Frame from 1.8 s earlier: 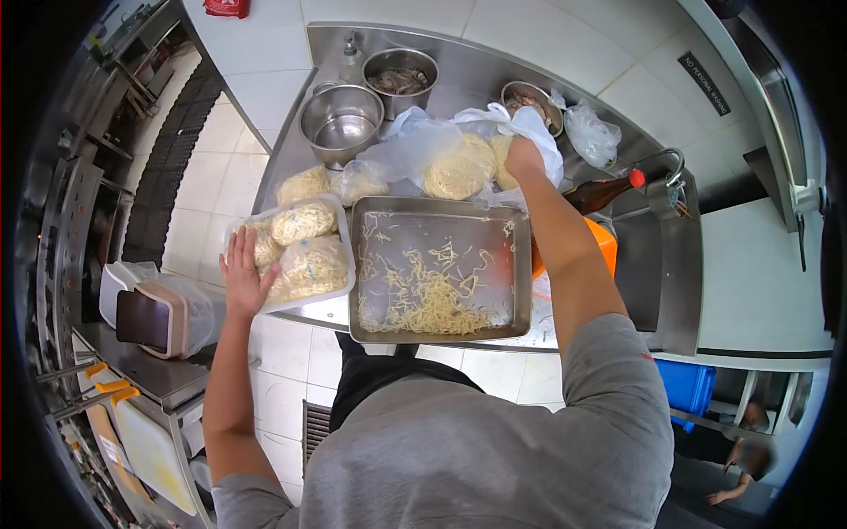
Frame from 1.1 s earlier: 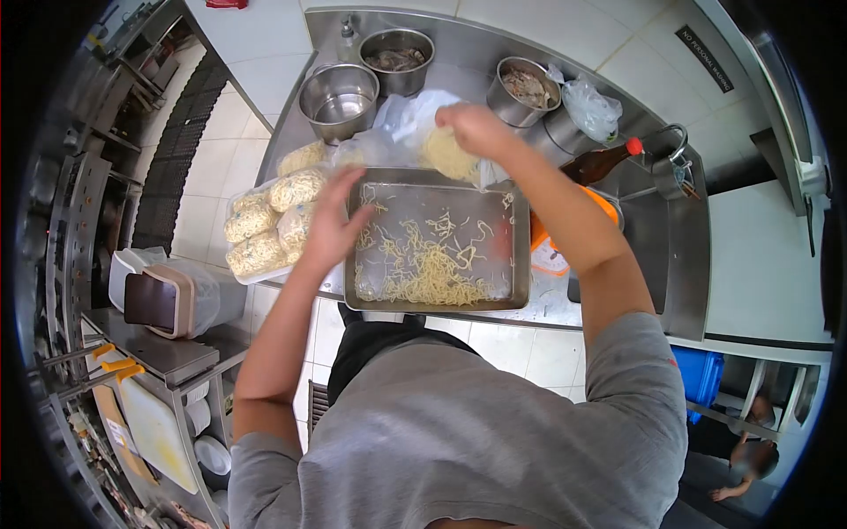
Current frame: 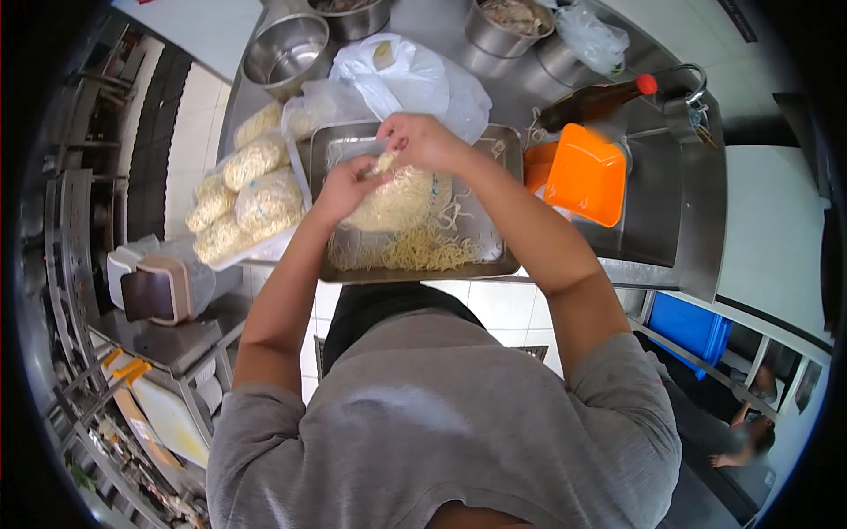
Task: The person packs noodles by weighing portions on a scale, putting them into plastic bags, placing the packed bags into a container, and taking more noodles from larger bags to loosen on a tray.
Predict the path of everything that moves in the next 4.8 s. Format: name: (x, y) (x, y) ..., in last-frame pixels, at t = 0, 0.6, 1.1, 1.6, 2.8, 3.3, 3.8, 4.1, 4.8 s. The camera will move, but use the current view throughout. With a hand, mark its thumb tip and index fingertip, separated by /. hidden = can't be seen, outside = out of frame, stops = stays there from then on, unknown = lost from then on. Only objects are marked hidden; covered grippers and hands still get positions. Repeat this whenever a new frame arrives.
clear plastic noodle bag: (394, 197) (389, 220) (389, 216) (395, 204) (402, 175) (402, 162) (394, 177) (394, 163) (409, 185)
left hand: (384, 172)/(381, 162) (386, 170)/(384, 163) (395, 177)/(392, 167) (388, 142)/(388, 132) (403, 167)/(376, 152) (364, 195)/(369, 169) (400, 154)/(401, 141) (388, 130)/(387, 117) (393, 173)/(399, 139)
right hand: (399, 159)/(386, 139) (395, 176)/(397, 172) (402, 178)/(398, 169) (394, 149)/(387, 132) (404, 191)/(427, 143) (442, 197)/(439, 170) (407, 168)/(404, 149) (403, 143)/(400, 130) (424, 176)/(430, 133)

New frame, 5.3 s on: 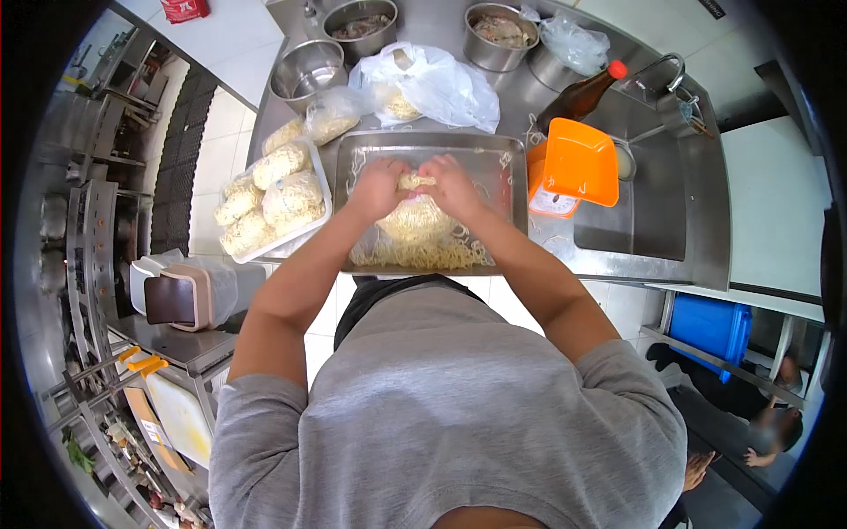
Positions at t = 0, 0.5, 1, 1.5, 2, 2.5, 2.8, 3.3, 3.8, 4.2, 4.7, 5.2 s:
clear plastic noodle bag: (414, 212) (419, 218) (411, 228) (408, 235) (417, 240) (424, 205) (447, 220) (440, 223) (428, 207) (427, 195) (452, 200) (464, 187)
left hand: (413, 193)/(407, 168) (433, 183)/(430, 184) (420, 191)/(409, 202) (399, 228)/(391, 216) (409, 221)/(405, 210) (391, 158)/(390, 174) (438, 206)/(428, 207) (442, 229)/(415, 227) (388, 144)/(394, 155) (427, 158)/(432, 149) (429, 198)/(429, 184) (438, 216)/(440, 204)
right hand: (421, 190)/(423, 170) (437, 169)/(440, 169) (422, 176)/(426, 173) (432, 232)/(444, 217) (447, 229)/(454, 224) (430, 162)/(442, 178) (415, 160)/(424, 184) (436, 179)/(446, 189) (464, 151)/(450, 158) (433, 177)/(446, 145) (428, 179)/(431, 170) (449, 215)/(449, 209)

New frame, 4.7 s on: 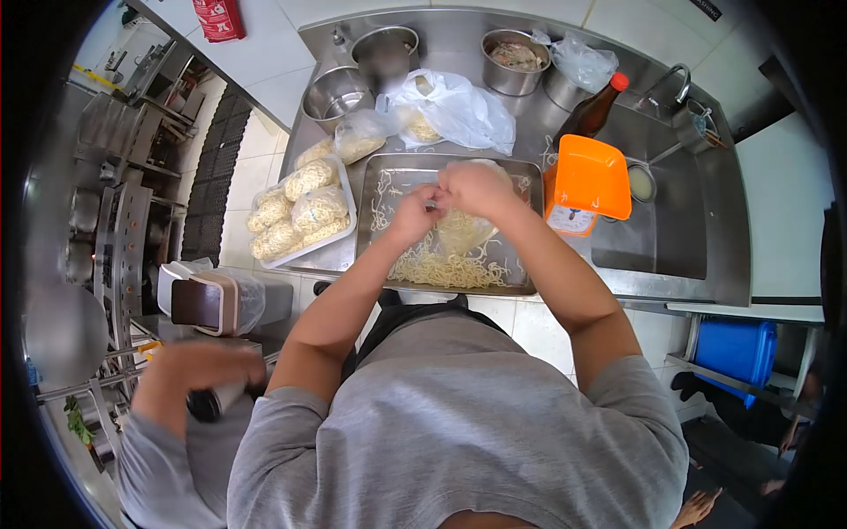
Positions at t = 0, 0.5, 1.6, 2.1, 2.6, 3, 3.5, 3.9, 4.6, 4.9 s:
clear plastic noodle bag: (467, 214) (484, 200) (467, 229) (478, 215) (474, 230) (468, 225) (448, 196) (229, 173) (208, 312) (208, 312)
bunch of yellow noodles: hidden hidden hidden hidden hidden hidden (408, 226) (381, 207) (376, 200) (369, 209)
left hand: (446, 212)/(446, 199) (454, 230)/(457, 219) (450, 195)/(451, 200) (454, 211)/(443, 198) (395, 220)/(397, 203) (399, 195)/(395, 187) (399, 175)/(402, 167) (179, 209)/(181, 205) (217, 216)/(207, 204) (358, 218)/(353, 188)
right hand: (444, 193)/(447, 186) (465, 230)/(465, 224) (447, 198)/(454, 202) (484, 158)/(489, 159) (454, 162)/(458, 150) (464, 238)/(476, 218) (388, 141)/(398, 137) (430, 169)/(438, 154) (422, 220)/(432, 179) (432, 237)/(439, 203)

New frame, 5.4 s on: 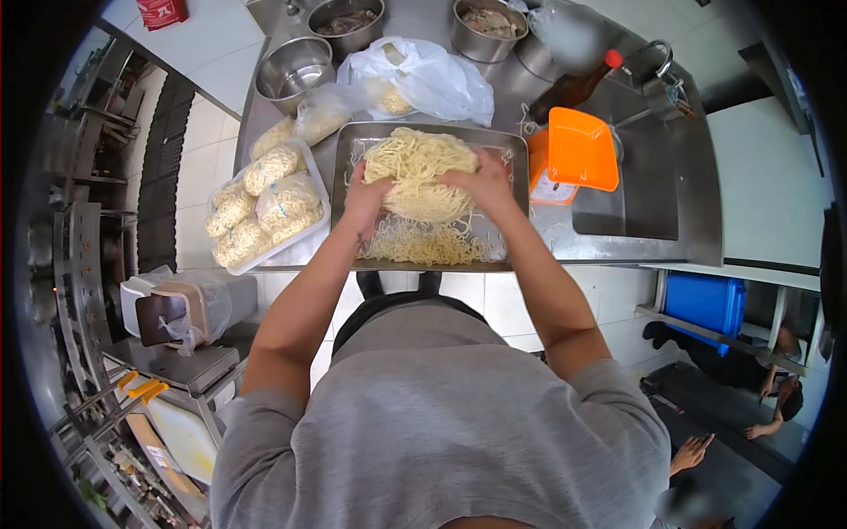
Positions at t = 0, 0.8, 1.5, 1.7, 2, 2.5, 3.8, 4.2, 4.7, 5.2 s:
bunch of yellow noodles: (420, 173) (433, 200) (416, 177) (424, 207) (403, 201) (416, 203) (426, 196) (431, 181) (427, 197) (427, 197)
left hand: (397, 176)/(373, 163) (391, 198)/(364, 172) (384, 199)/(392, 153) (386, 218)/(386, 169) (387, 195)/(367, 165) (382, 203)/(378, 168) (419, 227)/(406, 163) (436, 172)/(418, 148) (420, 166)/(403, 136) (199, 221)/(201, 222)
right hand: (444, 175)/(461, 152) (489, 180)/(491, 150) (467, 182)/(457, 133) (467, 196)/(459, 144) (436, 206)/(432, 172) (466, 184)/(452, 150) (463, 204)/(450, 154) (463, 163)/(463, 137) (499, 121)/(485, 87) (340, 175)/(340, 167)

